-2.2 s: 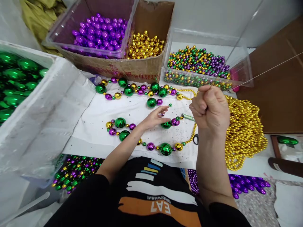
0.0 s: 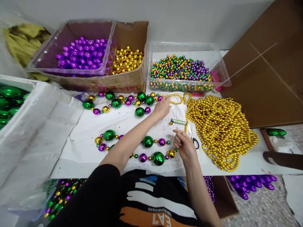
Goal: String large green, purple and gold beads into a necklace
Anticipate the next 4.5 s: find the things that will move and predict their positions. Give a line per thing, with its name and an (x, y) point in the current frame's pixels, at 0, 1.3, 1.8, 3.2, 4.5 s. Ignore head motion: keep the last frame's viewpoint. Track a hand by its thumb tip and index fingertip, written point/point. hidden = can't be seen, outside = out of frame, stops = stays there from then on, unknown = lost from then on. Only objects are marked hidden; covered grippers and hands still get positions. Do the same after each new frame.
long thin beading needle with thread: (172, 123) (160, 128) (166, 129) (168, 125) (163, 126)
medium gold bead: hidden (149, 110) (161, 118) (172, 135) (167, 133)
small purple bead: (138, 142) (138, 142) hidden hidden (158, 118)
left hand: (169, 106)/(171, 99) (147, 106)/(150, 106) (161, 117)/(162, 114) (157, 119)/(158, 117) (159, 116)/(158, 116)
right hand: (176, 132)/(174, 131) (169, 140)/(166, 138) (168, 134)/(169, 135) (174, 139)/(175, 140) (170, 140)/(170, 138)

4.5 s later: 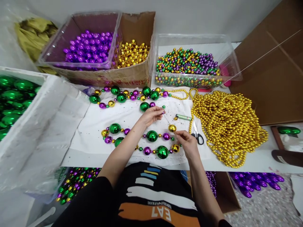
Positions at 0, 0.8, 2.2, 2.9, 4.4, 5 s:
partly strung bead necklace: (141, 144) (141, 144) (139, 145) (134, 140) (128, 137) (133, 141)
long thin beading needle with thread: (168, 121) (164, 115) (184, 99) (238, 111) (225, 84) (179, 97)
large green bead: (152, 136) (152, 136) (151, 136) (139, 133) (134, 134) (134, 134)
medium purple bead: (166, 136) (166, 136) (161, 129) (157, 131) (152, 135) (152, 135)
medium gold bead: (172, 128) (172, 129) (168, 121) (172, 130) (159, 131) (159, 131)
small purple bead: (164, 112) (168, 122) (171, 118) (179, 129) (163, 129) (163, 129)
left hand: (165, 111)/(163, 110) (146, 104)/(145, 101) (160, 128)/(160, 119) (131, 136)/(130, 136) (178, 145)/(179, 142) (152, 108)/(150, 103)
right hand: (174, 134)/(175, 133) (173, 134)/(175, 133) (176, 107)/(178, 111) (203, 120)/(205, 125) (188, 115)/(187, 119) (171, 120)/(171, 122)

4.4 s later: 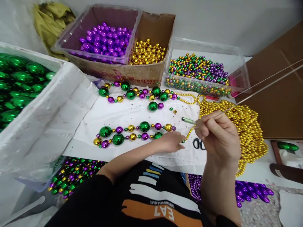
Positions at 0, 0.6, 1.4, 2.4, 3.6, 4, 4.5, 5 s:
long thin beading needle with thread: (256, 91) (192, 100) (168, 121) (161, 123) (162, 124) (168, 127) (181, 118) (181, 118)
large green bead: (153, 106) (155, 105) (154, 107) (152, 104) (156, 109) (165, 118) (182, 127) (183, 128)
left hand: (184, 147)/(184, 144) (160, 108)/(159, 103) (149, 102)/(154, 100) (147, 103)/(146, 100) (156, 109)/(154, 104) (167, 121)/(166, 113) (163, 104)/(165, 103) (177, 112)/(179, 113)
right hand: (209, 118)/(207, 121) (181, 121)/(180, 123) (175, 137)/(172, 134) (170, 140)/(168, 139) (167, 136)/(165, 135) (169, 133)/(167, 132) (182, 135)/(183, 136) (184, 135)/(184, 137)

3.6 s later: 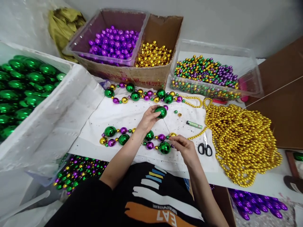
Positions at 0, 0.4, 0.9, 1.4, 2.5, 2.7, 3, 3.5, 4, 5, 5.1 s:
long thin beading needle with thread: (166, 127) (172, 130) (186, 122) (187, 122) (178, 123) (178, 123) (177, 122) (167, 106) (166, 106) (173, 111) (176, 107)
large green bead: (160, 112) (170, 122) (191, 131) (195, 132) (188, 135) (188, 135) (186, 134) (172, 115) (169, 120) (175, 123) (177, 123)
small gold bead: (179, 115) (179, 115) (179, 115) hidden (174, 109) (173, 108) (173, 110) (169, 108) (167, 113) (176, 120) (176, 120)
left hand: (161, 112)/(159, 106) (172, 125)/(171, 116) (168, 106)/(171, 106) (182, 115)/(184, 116) (174, 108)/(175, 106) (173, 107)/(173, 106) (173, 109)/(172, 107) (171, 104)/(169, 106) (168, 102)/(166, 105) (172, 106)/(172, 101) (178, 119)/(179, 111)
right hand: (172, 140)/(169, 139) (173, 136)/(172, 136) (187, 139)/(188, 140) (189, 140)/(189, 142) (186, 143)/(186, 144) (186, 143)/(186, 143) (184, 141)/(184, 142) (184, 124)/(181, 124) (167, 113)/(166, 113) (174, 116)/(175, 117) (175, 115)/(175, 116)

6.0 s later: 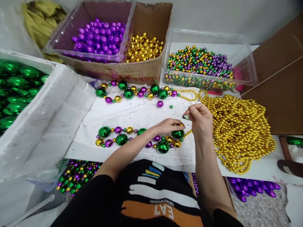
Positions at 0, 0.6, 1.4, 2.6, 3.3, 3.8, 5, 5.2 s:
long thin beading needle with thread: (208, 88) (202, 104) (169, 118) (167, 119) (173, 124) (180, 115) (167, 118) (165, 113)
medium purple bead: (160, 104) (160, 104) (160, 102) (157, 102) (172, 115) (181, 119) (170, 125) (168, 120)
small gold bead: (181, 125) (190, 125) hidden hidden hidden hidden hidden hidden
small green bead: (171, 107) (171, 107) (171, 107) (171, 107) (171, 107) (172, 106) (161, 108) (164, 111)
left hand: (185, 128)/(185, 130) (179, 119)/(178, 115) (158, 98)/(159, 97) (154, 102)/(157, 100) (168, 112)/(170, 109) (173, 106)/(175, 105) (162, 108)/(160, 102) (165, 110)/(163, 105)
right hand: (189, 106)/(191, 110) (194, 113)/(196, 115) (178, 133)/(176, 132) (177, 136)/(175, 135) (177, 131)/(175, 130) (184, 134)/(182, 133) (176, 138)/(175, 138) (173, 133)/(173, 133)

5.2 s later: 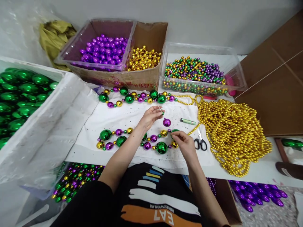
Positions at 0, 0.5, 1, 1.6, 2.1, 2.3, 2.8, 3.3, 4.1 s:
long thin beading needle with thread: (163, 115) (149, 96) (140, 89) (131, 101) (139, 106) (143, 106) (158, 101) (181, 90) (236, 66)
medium gold bead: (164, 133) (164, 133) (164, 133) (164, 133) (164, 133) (164, 133) (164, 133) (164, 133) (152, 133)
large green bead: (175, 133) (169, 123) (162, 122) hidden hidden hidden (149, 125) (147, 130) (144, 124)
medium purple bead: (167, 122) (162, 111) (154, 111) (149, 121) (146, 117) (149, 118) (149, 118) (148, 124) (140, 118)
small green bead: (162, 113) (157, 105) (150, 106) (142, 116) hidden hidden hidden hidden hidden
left hand: (163, 112)/(161, 108) (158, 99)/(162, 101) (148, 95)/(153, 98) (138, 104)/(142, 109) (136, 101)/(141, 104) (137, 99)/(142, 100) (155, 109)/(157, 110) (157, 118)/(156, 120) (144, 112)/(144, 115)
right hand: (172, 134)/(172, 135) (165, 114)/(167, 112) (157, 115)/(158, 112) (155, 123)/(150, 121) (143, 111)/(141, 114) (144, 111)/(144, 114) (156, 101)/(156, 102) (176, 94)/(175, 98) (207, 91)/(205, 94)

